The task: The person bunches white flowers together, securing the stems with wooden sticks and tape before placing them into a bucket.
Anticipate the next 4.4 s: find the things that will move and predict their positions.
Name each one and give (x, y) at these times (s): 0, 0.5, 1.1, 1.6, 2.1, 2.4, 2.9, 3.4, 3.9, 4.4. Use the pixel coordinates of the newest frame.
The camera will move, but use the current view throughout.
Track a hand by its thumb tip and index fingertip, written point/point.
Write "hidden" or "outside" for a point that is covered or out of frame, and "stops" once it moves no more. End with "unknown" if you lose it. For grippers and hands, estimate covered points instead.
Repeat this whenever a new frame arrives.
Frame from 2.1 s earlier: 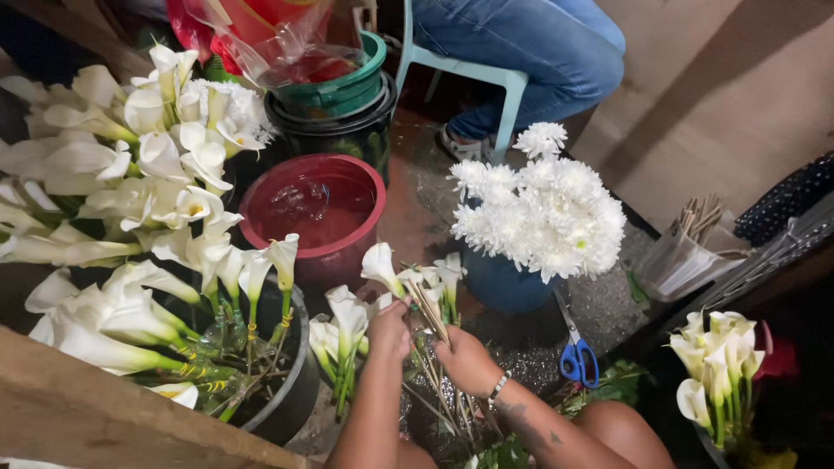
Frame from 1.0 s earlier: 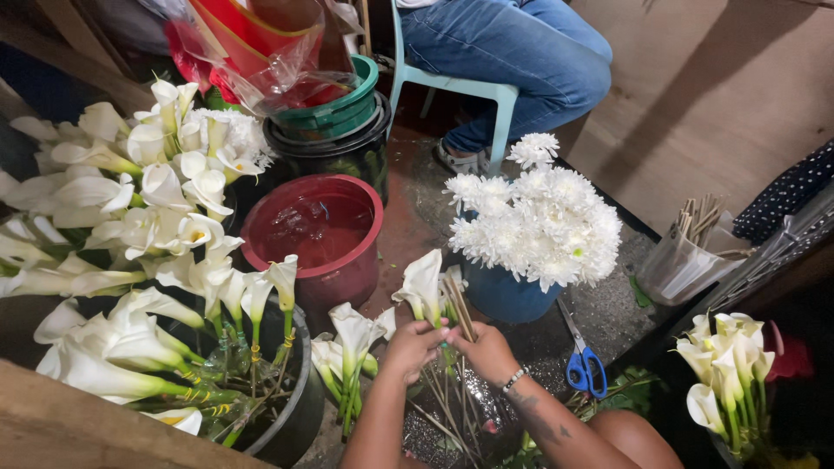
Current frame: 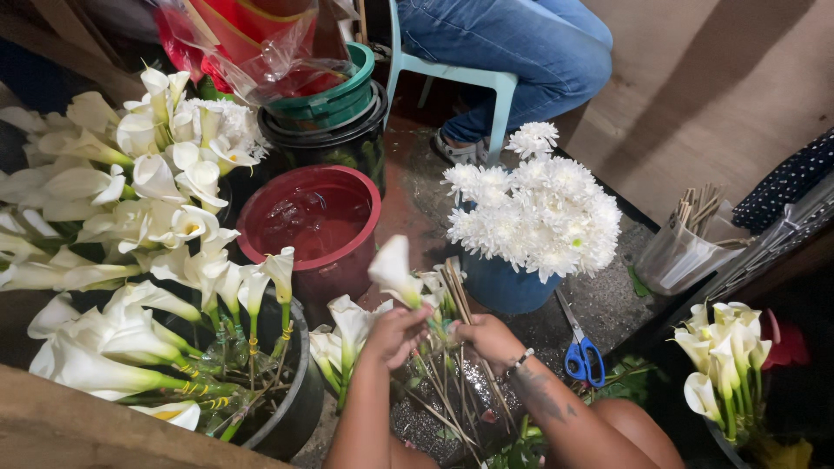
bundle of wooden sticks: (464, 310) (473, 303) (455, 318) (452, 325) (458, 331) (453, 334) (448, 334) (451, 323) (452, 316) (448, 315)
white calla lily: (397, 275) (386, 273) (383, 272) (381, 283) (377, 327) (354, 338) (358, 344) (358, 344) hidden hidden
left hand: (425, 311)/(425, 315) (426, 310)/(430, 310) (420, 312)/(422, 313) (418, 315)/(395, 308) (392, 356)/(384, 358) (368, 379)/(356, 379) (432, 357)/(416, 328) (446, 350)/(449, 341) (399, 320)/(404, 316) (354, 228)/(337, 225)
right hand: (457, 335)/(452, 335) (463, 320)/(462, 330) (445, 341)/(444, 343) (453, 349)/(462, 348) (474, 355)/(477, 349) (471, 349)/(473, 351) (457, 360)/(460, 351) (458, 343)/(457, 341) (454, 340)/(457, 331) (451, 336)/(450, 332)

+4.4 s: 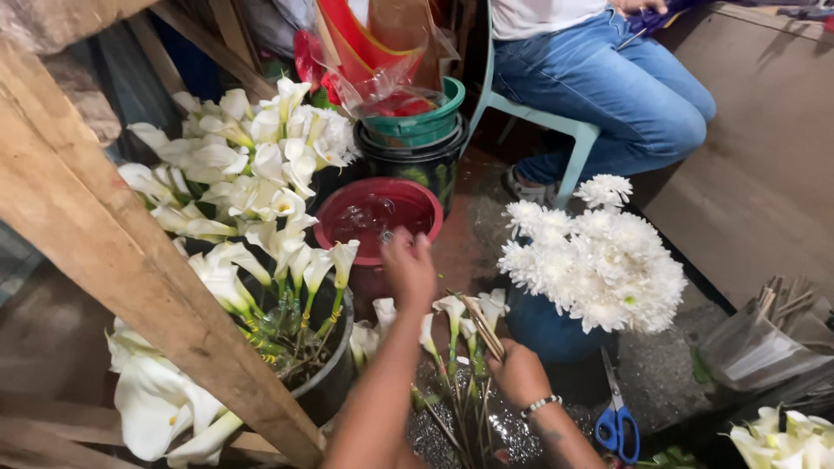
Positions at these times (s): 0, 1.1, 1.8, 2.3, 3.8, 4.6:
bundle of wooden sticks: (490, 339) (490, 343) (478, 353) (467, 352) (536, 321) (537, 324)
white calla lily: hidden (449, 313) (447, 300) (433, 312) (514, 289) (516, 285)
left hand: (422, 236)/(407, 231) (481, 361)/(479, 355) (459, 343)/(466, 352) (453, 340)/(453, 343) (495, 341)/(501, 342) (496, 348)/(491, 331)
right hand: (489, 360)/(488, 356) (485, 363)/(490, 365) (471, 370)/(474, 372) (466, 373)/(466, 373) (501, 332)/(513, 327) (502, 331)/(514, 321)

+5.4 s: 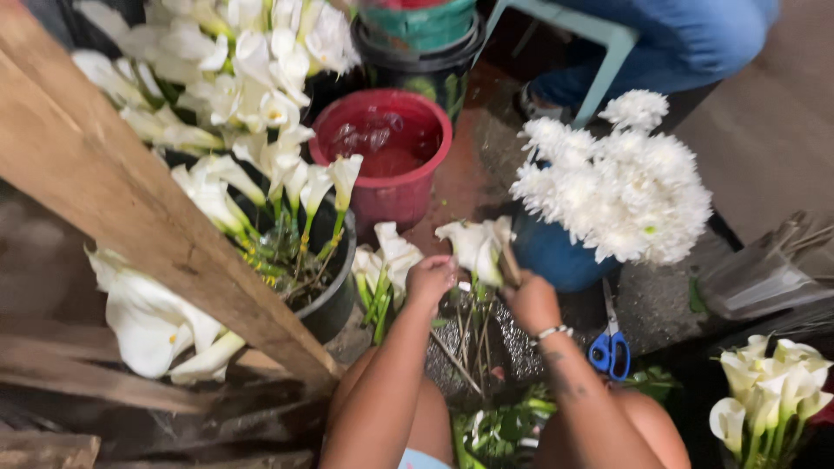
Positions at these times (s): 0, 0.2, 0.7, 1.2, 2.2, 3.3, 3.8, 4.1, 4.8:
bundle of wooden sticks: (511, 264) (506, 263) (508, 254) (497, 279) (481, 272) (471, 281) (493, 267) (531, 249) (564, 241)
white calla lily: (480, 253) (470, 270) (472, 277) (473, 287) (513, 268) (513, 268) (513, 268) hidden hidden
white calla lily: hidden hidden hidden hidden (460, 188) (439, 206) (453, 192) (499, 196) (547, 216)
left hand: (452, 264)/(447, 257) (450, 266)/(446, 260) (452, 193)/(436, 196) (458, 301)/(457, 289) (464, 272)/(451, 254) (455, 236)/(462, 242) (464, 244)/(473, 233) (504, 273)/(516, 244) (507, 274)/(507, 267)
right hand: (503, 290)/(509, 279) (498, 291)/(501, 279) (501, 280)/(500, 267) (490, 297)/(493, 286) (460, 291)/(470, 290) (477, 304)/(472, 305) (479, 289)/(478, 270) (494, 261)/(504, 248) (522, 244)/(535, 250)

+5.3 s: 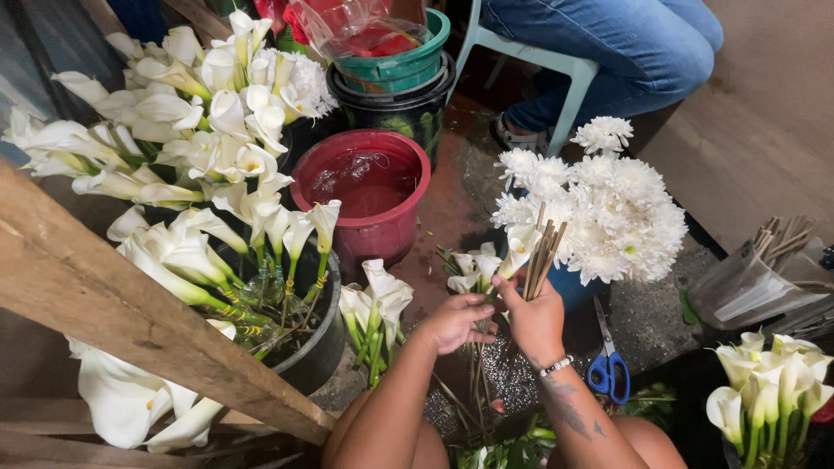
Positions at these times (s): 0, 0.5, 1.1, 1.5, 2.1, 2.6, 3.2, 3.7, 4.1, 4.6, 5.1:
bundle of wooden sticks: (537, 272) (551, 270) (569, 272) (553, 270) (508, 280) (517, 267) (536, 271) (512, 276) (477, 296) (466, 308) (464, 315)
white calla lily: (517, 250) (534, 247) (555, 249) (535, 248) (492, 306) (490, 302) (490, 302) hidden hidden hidden hidden
white calla lily: hidden hidden hidden hidden hidden hidden (459, 290) (446, 220) (416, 214) (415, 227) (414, 258)
clear plastic stem wrapper: hidden (476, 322) (471, 318) (451, 285) (441, 268) (449, 288) hidden hidden hidden hidden hidden
left hand: (495, 310)/(498, 303) (486, 306)/(496, 308) (488, 306)/(494, 298) (457, 284)/(458, 272) (446, 276)/(443, 266) (446, 285)/(443, 277) (479, 322)/(459, 293) (481, 317)/(470, 311) (469, 302)/(461, 292) (440, 274)/(446, 272) (443, 288)/(442, 296)
right hand: (498, 279)/(511, 279) (505, 275)/(519, 280) (525, 271)/(535, 275) (515, 278)/(530, 280) (513, 307)/(518, 298) (513, 298)/(514, 285) (503, 285)/(506, 278) (490, 299)/(489, 293) (460, 315)/(468, 311) (452, 323)/(454, 342) (456, 334)/(456, 347)

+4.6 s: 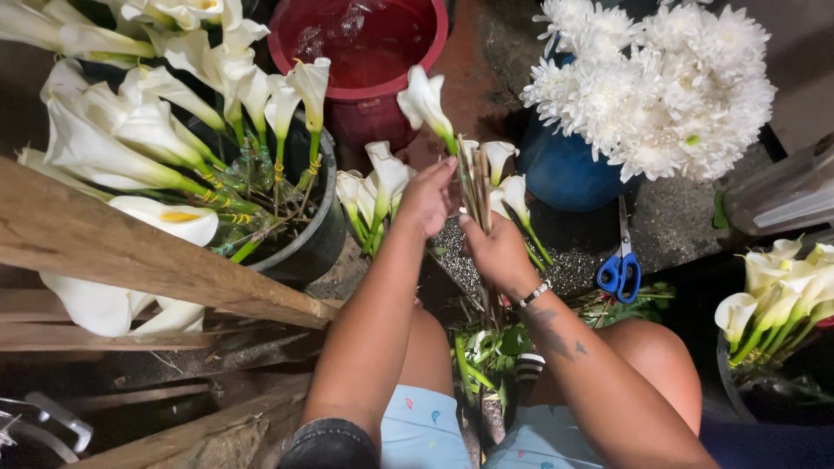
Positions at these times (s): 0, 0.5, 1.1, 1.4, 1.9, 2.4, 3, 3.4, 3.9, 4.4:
bundle of wooden sticks: (480, 202) (475, 209) (537, 166) (554, 166) (599, 164) (568, 170) (546, 170) (524, 178) (533, 167) (535, 172)
white calla lily: (425, 103) (422, 142) (497, 116) (530, 122) (589, 98) (538, 124) (501, 198) stops
left hand: (452, 162)/(459, 160) (453, 179)/(451, 188) (510, 197)/(502, 182) (520, 229)/(521, 196) (507, 217)/(506, 201) (468, 198)/(462, 181) (455, 241)/(446, 238) (422, 130)/(424, 127) (460, 132)/(445, 126) (474, 257)/(469, 259)
right hand: (463, 217)/(463, 237) (465, 229)/(464, 243) (508, 190)/(517, 184) (512, 178)/(525, 177) (555, 161)/(565, 163) (535, 180)/(548, 183) (526, 196)/(536, 189) (512, 205)/(521, 200) (515, 193)/(517, 184) (514, 199)/(518, 195)

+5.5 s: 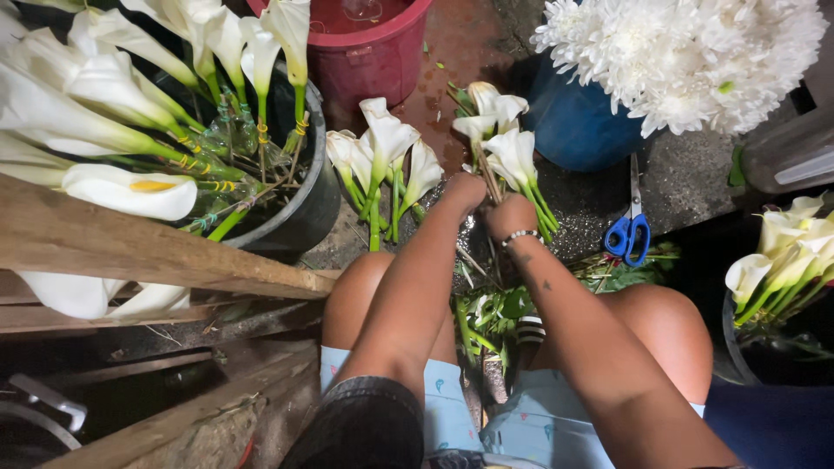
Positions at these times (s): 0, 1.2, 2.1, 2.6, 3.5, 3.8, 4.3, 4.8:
bundle of wooden sticks: (491, 182) (464, 166) (510, 138) (505, 143) (519, 146) (502, 161) (508, 154) outside
white calla lily: (474, 132) (414, 70) (464, 80) (443, 81) (409, 73) (424, 78) (465, 108) (467, 152)
clear plastic stem wrapper: hidden hidden (482, 175) (474, 177) (472, 171) (477, 185) (488, 189) outside
left hand: (479, 185)/(478, 185) (436, 106)/(438, 115) (482, 128)/(475, 128) (467, 121)/(457, 126) (439, 113)/(442, 110) (435, 125)/(436, 122) (456, 152)/(453, 154) (430, 171)/(454, 137)
right hand: (480, 208)/(495, 206) (463, 198)/(465, 197) (474, 168)/(486, 157) (483, 164)/(485, 167) (484, 169)/(488, 186) (499, 191)/(516, 196) (504, 182)/(518, 182) (453, 14)/outside

